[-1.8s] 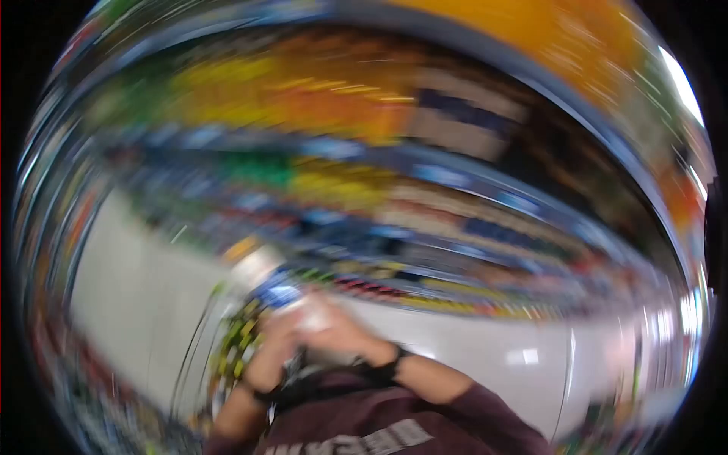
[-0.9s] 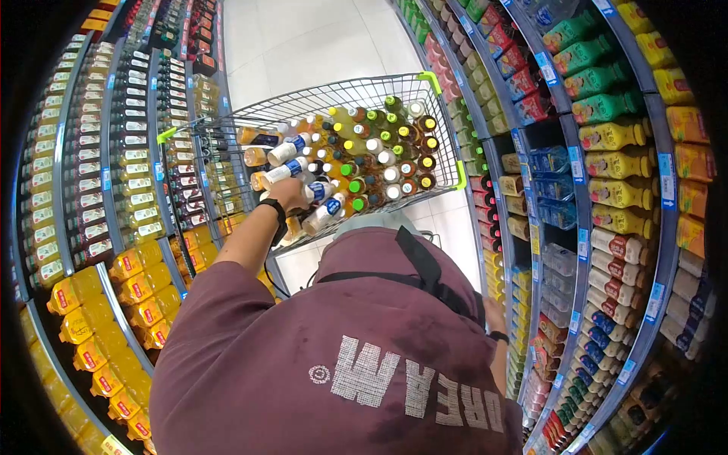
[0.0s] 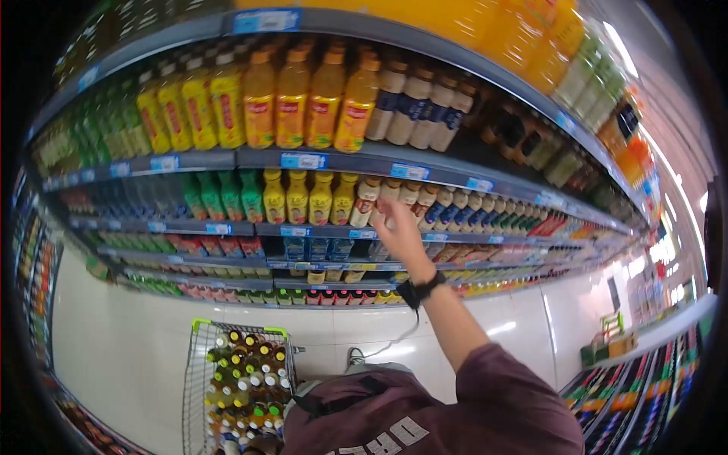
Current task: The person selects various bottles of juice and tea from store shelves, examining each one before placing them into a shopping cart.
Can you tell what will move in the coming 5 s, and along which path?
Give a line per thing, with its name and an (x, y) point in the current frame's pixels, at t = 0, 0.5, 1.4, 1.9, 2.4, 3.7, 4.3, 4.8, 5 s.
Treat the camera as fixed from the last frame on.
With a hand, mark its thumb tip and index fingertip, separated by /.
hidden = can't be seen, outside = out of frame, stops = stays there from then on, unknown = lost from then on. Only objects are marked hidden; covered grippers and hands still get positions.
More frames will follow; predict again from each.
orange juice bottle: (357, 106) (357, 107) (289, 313) (338, 351) (344, 344) (236, 449) hidden hidden hidden
left hand: (272, 437)/(263, 433) (250, 387)/(247, 383) (255, 296)/(266, 283) (339, 373)/(345, 327) (378, 352)/(359, 335) (246, 450)/(233, 447) (229, 427)/(216, 421) (249, 394)/(240, 380) (256, 402)/(245, 387)
right hand: (374, 221)/(381, 205) (349, 133)/(371, 116) (327, 370)/(322, 312) (392, 354)/(365, 372) (371, 322)/(361, 362) (412, 340)/(411, 342) (388, 326)/(388, 325) (327, 161)/(345, 141) (312, 125)/(336, 113)

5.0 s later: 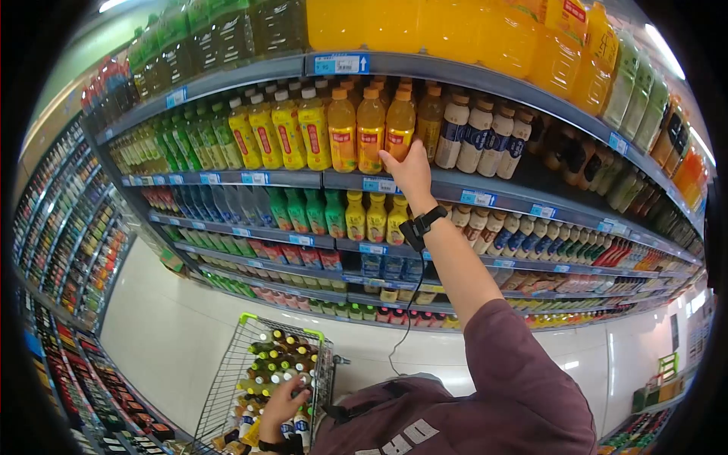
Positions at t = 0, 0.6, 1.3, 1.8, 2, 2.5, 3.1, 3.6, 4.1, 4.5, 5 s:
orange juice bottle: (399, 125) (374, 299) (344, 303) (317, 330) (316, 326) (278, 401) (275, 426) (267, 419) (251, 426) stops
orange juice bottle: (371, 130) (371, 130) (371, 130) (371, 130) (371, 130) (371, 130) (371, 130) (371, 130) (371, 130) (367, 130) (349, 224)
left hand: (308, 393)/(301, 378) (337, 376)/(325, 330) (289, 308)/(313, 275) (266, 326)/(280, 318) (306, 348)/(322, 335) (284, 414)/(267, 411) (261, 428)/(253, 424) (254, 423)/(242, 418) (270, 396)/(261, 384) (268, 404)/(257, 390) (326, 386)/(307, 371)
right hand: (386, 152)/(408, 142) (400, 324)/(372, 306) (392, 314)/(356, 337) (338, 365)/(336, 330) (344, 340)/(332, 351) (403, 357)/(407, 353) (407, 367)/(412, 362) (391, 379)/(397, 372) (386, 279)/(390, 268) (353, 147)/(382, 134) (354, 247)/(361, 204)

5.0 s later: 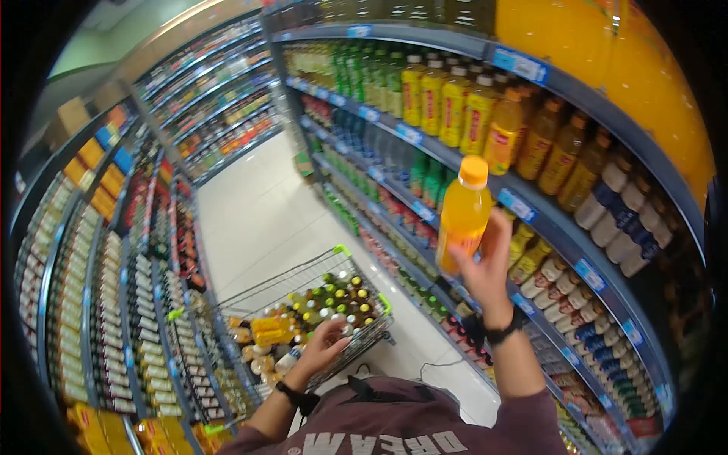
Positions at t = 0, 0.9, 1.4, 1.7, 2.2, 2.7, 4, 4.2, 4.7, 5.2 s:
orange juice bottle: (463, 218) (401, 305) (397, 286) (358, 280) (288, 327) (287, 324) (267, 320) stops
orange juice bottle: (503, 133) (503, 133) (503, 133) (503, 133) (503, 133) (503, 133) (503, 133) (503, 133) (508, 127) (411, 184)
wire shopping cart with green corners: (296, 324) (296, 324) (296, 324) (296, 324) (296, 324) (296, 324) (298, 313) (303, 304) (293, 303) (293, 303)
left hand: (346, 342)/(343, 320) (374, 298)/(402, 280) (405, 291)/(404, 279) (368, 290)/(368, 279) (293, 339)/(286, 326) (297, 334)/(290, 327) (244, 307)/(247, 304) (267, 291)/(270, 283) (309, 288)/(315, 275) (347, 277)/(354, 257)
right hand: (453, 241)/(483, 206) (443, 317)/(409, 320) (400, 334)/(405, 304) (368, 323)/(370, 308) (465, 350)/(474, 343) (473, 351)/(482, 345) (439, 342)/(446, 339) (441, 301)/(449, 294) (485, 150)/(515, 148) (425, 204)/(428, 188)

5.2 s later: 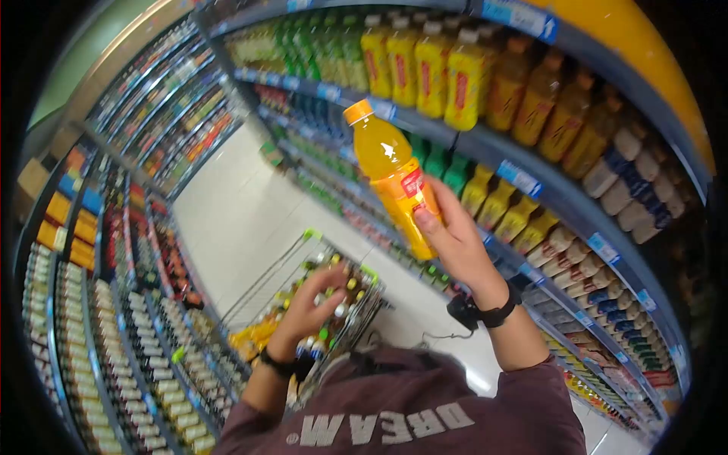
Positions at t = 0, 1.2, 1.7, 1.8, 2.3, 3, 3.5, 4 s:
orange juice bottle: (396, 182) (280, 342) (275, 338) (273, 337) (266, 332) (256, 325) hidden hidden
yellow pear drink bottle with white cap: (463, 82) (463, 82) (463, 82) (463, 82) (463, 82) (463, 82) (437, 97) (313, 255)
left hand: (339, 296)/(341, 269) (294, 362)/(284, 354) (281, 357)/(279, 351) (280, 357)/(279, 350) (276, 345)/(278, 340) (275, 330)/(274, 326) (274, 279)/(275, 271) (289, 235)/(326, 220)
right hand: (420, 208)/(418, 181) (495, 382)/(495, 387) (471, 348)/(472, 350) (468, 343)/(469, 345) (468, 368)/(468, 371) (457, 129)/(480, 119) (414, 126)/(440, 106) (341, 253)/(323, 260)

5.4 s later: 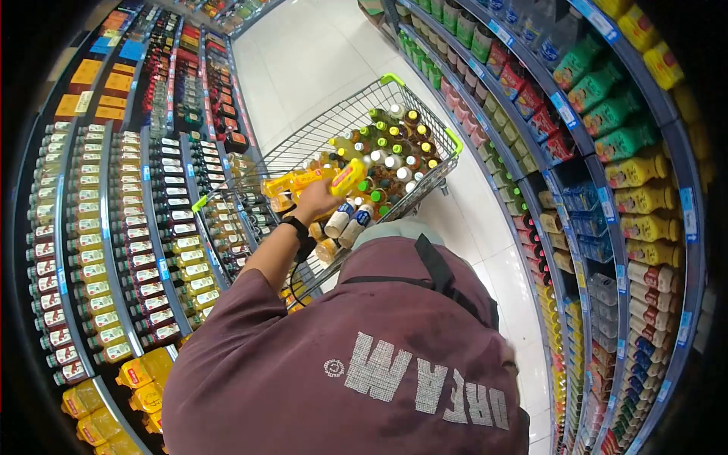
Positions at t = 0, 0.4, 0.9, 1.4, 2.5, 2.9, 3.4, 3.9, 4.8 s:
yellow pear drink bottle with white cap: (345, 180) (338, 190) (333, 173) hidden hidden hidden hidden hidden (334, 165)
yellow pear drink bottle with white cap: (662, 66) (662, 66) (662, 66) (662, 66) hidden (503, 147) (520, 174) (432, 133) (330, 164)
left hand: (347, 201)/(337, 187) (340, 202)/(336, 194) (334, 186)/(329, 182) (346, 168)/(342, 166) (381, 106)/(383, 102) (495, 38)/(568, 93) (548, 153)/(568, 153) (462, 166)/(452, 136) (328, 173)/(324, 161)
right hand: (502, 332)/(500, 335) (499, 326)/(495, 327) (506, 286)/(503, 286) (491, 297)/(487, 302) unknown

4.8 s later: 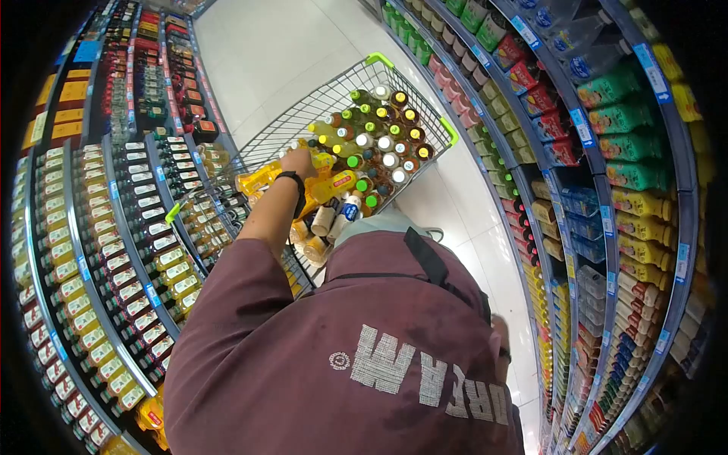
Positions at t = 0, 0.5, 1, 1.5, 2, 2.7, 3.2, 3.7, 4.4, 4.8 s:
yellow pear drink bottle with white cap: (315, 162) (318, 153) (324, 128) (307, 130) (307, 130) (307, 130) (307, 130) (307, 130) (307, 130) hidden
yellow pear drink bottle with white cap: hidden hidden hidden hidden (674, 192) (546, 278) (527, 276) (372, 132) (337, 167) hidden
left hand: (315, 175)/(309, 161) (316, 165)/(315, 149) (328, 135)/(323, 123) (357, 132)/(360, 121) (458, 90)/(480, 80) (563, 224)/(592, 221) (529, 282)/(545, 228) (382, 162)/(365, 145) (340, 179)/(332, 169) (353, 171)/(350, 172)
right hand: (493, 317)/(490, 314) (501, 305)/(498, 304) (629, 209)/(634, 207) unknown

